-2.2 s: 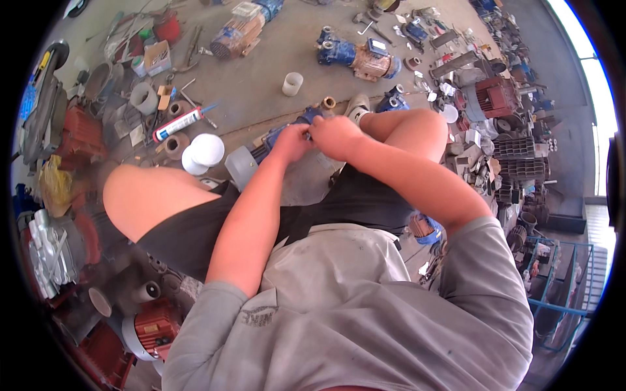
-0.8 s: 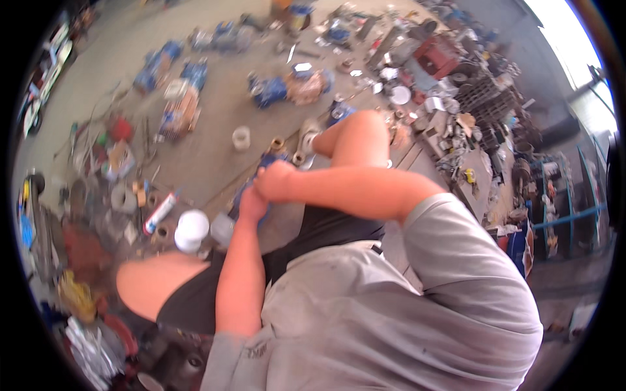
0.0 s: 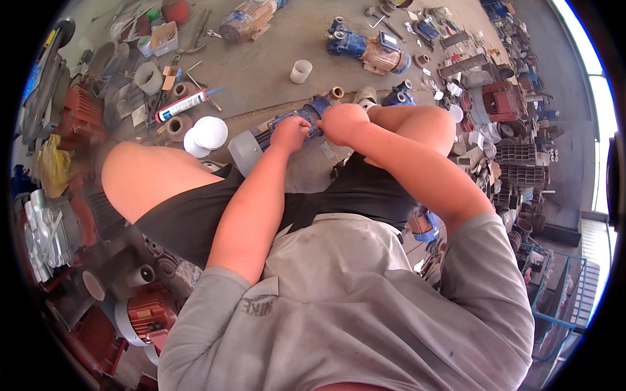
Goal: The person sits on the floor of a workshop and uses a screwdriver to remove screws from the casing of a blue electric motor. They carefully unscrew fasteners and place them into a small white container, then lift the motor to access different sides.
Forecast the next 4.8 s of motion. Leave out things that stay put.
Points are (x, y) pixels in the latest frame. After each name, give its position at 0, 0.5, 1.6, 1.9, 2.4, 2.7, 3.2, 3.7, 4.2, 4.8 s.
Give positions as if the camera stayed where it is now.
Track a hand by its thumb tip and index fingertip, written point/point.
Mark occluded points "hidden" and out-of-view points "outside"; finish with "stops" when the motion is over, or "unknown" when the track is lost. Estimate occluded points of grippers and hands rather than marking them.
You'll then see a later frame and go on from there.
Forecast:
green and yellow screwdriver: (318, 126) (324, 130) (329, 131) (332, 131) (334, 132) (328, 136) (334, 141) (339, 136) stops
left hand: (307, 129)/(307, 128) (318, 152)/(321, 156) (325, 130)/(331, 130) (327, 131)/(333, 131) (325, 133)/(331, 133) stops
right hand: (324, 128)/(332, 121) (330, 136)/(336, 128) (340, 127)/(341, 121) (331, 124)/(339, 131) (337, 131)/(340, 140) (335, 138)/(335, 131) (333, 147)/(339, 149) (344, 137)/(347, 144) (330, 137)/(335, 146) (334, 134)/(340, 142)

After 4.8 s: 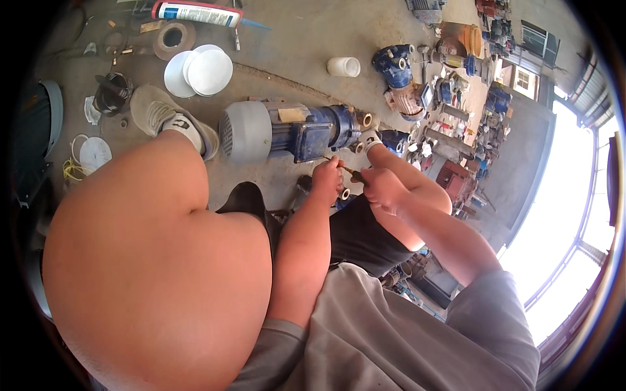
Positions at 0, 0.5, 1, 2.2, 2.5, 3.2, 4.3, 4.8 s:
right hand: (359, 179)/(358, 188) (365, 173)/(357, 186) (363, 187)/(360, 191) (364, 179)/(365, 178) (364, 188)/(368, 181) (360, 184)/(369, 177) (365, 179)/(366, 183) (362, 183)/(357, 193)

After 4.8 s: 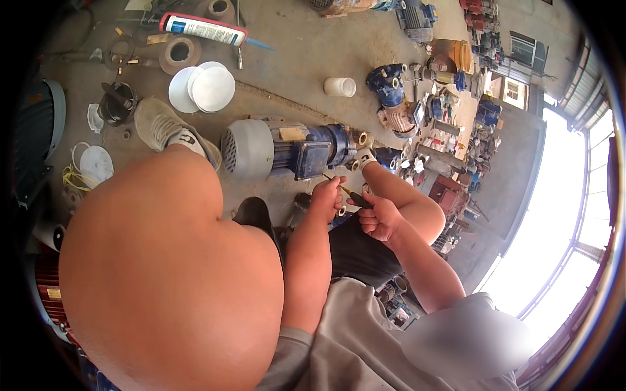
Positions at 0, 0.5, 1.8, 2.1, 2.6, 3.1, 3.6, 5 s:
green and yellow screwdriver: (349, 193) (350, 191) (358, 166) (357, 166) (357, 166) (358, 163) (358, 157) (327, 205)
left hand: (337, 177)/(346, 180) (338, 177)/(345, 179) (349, 149)/(357, 153) (345, 150)/(354, 152) (344, 148)/(353, 149) (345, 152)/(352, 156) (342, 176)/(348, 176) (289, 243)/(262, 239)
right hand: (360, 200)/(354, 209) (356, 197)/(356, 194) (369, 175)/(366, 170) (365, 175)/(365, 169) (366, 170)/(365, 165) (371, 173)/(372, 161) (370, 163)/(379, 164) (337, 211)/(336, 204)

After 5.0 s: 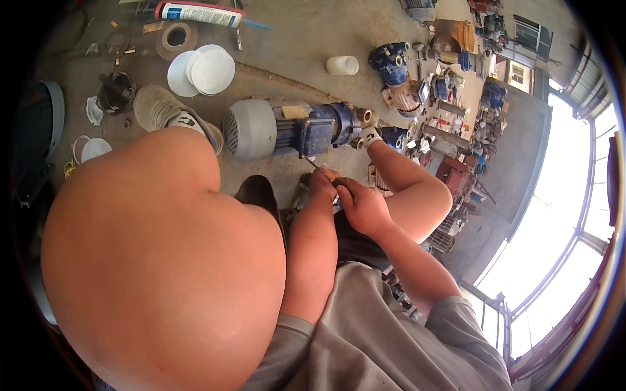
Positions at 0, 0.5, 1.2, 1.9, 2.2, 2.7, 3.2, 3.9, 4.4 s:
green and yellow screwdriver: (331, 180) (329, 180) (328, 179) (343, 155) (340, 141) (338, 136) (338, 136) (343, 133) (391, 252)
left hand: (288, 214)/(256, 209) (309, 182)/(288, 173) (331, 167)/(328, 168) (333, 164)/(332, 167) (334, 162)/(334, 165) (336, 162)/(336, 165) (336, 164)/(334, 168) (332, 143)/(334, 147) (314, 140)/(318, 142)
right hand: (342, 189)/(341, 182) (339, 189)/(338, 181) (342, 186)/(339, 194) (352, 160)/(349, 157) (351, 148)/(349, 143) (348, 144)/(351, 139) (347, 148)/(348, 143) (344, 154)/(345, 141) (376, 254)/(390, 254)

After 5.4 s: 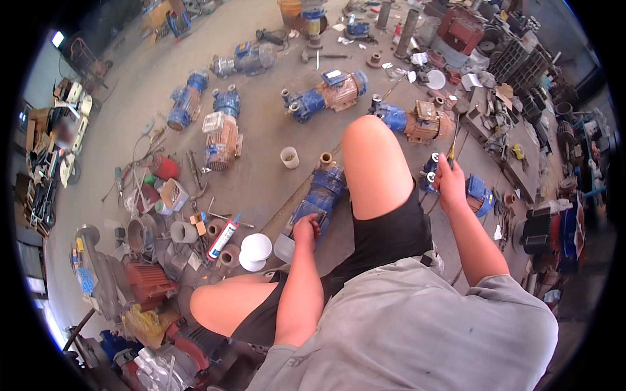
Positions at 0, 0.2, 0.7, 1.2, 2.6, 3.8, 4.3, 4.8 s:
green and yellow screwdriver: (451, 156) (418, 99) (383, 88) (386, 93) (379, 98) (395, 91) (340, 29) (341, 32)
small white plastic cup of screws: (290, 157) (290, 157) (290, 157) (289, 175) (278, 83) (291, 80) stops
left hand: (311, 216)/(316, 215) (296, 200)/(304, 202) (286, 164)/(286, 180) (283, 180)/(279, 190) (270, 86)/(273, 89) (335, 57)/(338, 59) (324, 54)/(328, 55) (320, 56)/(322, 57)
right hand: (440, 155)/(440, 165) (413, 105)/(412, 108) (382, 94)/(388, 90) (380, 94)/(391, 97) (375, 99)/(384, 102) (394, 93)/(394, 97) (350, 27)/(351, 26) (348, 21)/(348, 26)

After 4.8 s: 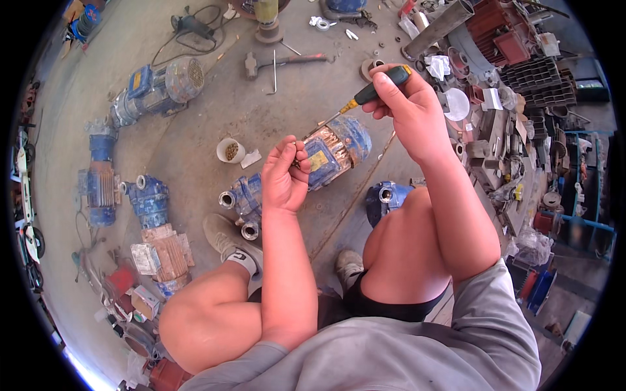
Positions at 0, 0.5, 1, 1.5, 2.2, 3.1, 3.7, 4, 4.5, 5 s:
green and yellow screwdriver: (350, 106) (345, 116) (345, 113) (331, 118) (334, 119) (330, 118) (326, 121) (323, 132) (324, 129) (329, 131)
left hand: (286, 142)/(291, 138) (288, 144)/(298, 142) (288, 143)/(299, 145) (297, 141)/(303, 142) (316, 139)/(315, 132) (306, 132)/(305, 127) (276, 151)/(278, 155) (288, 153)/(292, 158) (294, 151)/(297, 154) (293, 149)/(297, 156)
right hand: (380, 74)/(373, 79) (371, 86)/(365, 88) (372, 86)/(366, 86) (346, 107)/(346, 96) (340, 116)/(338, 101) (333, 118)/(344, 103) (328, 122)/(323, 107) (331, 136)/(334, 122) (338, 124)/(343, 108) (337, 134)/(348, 119)

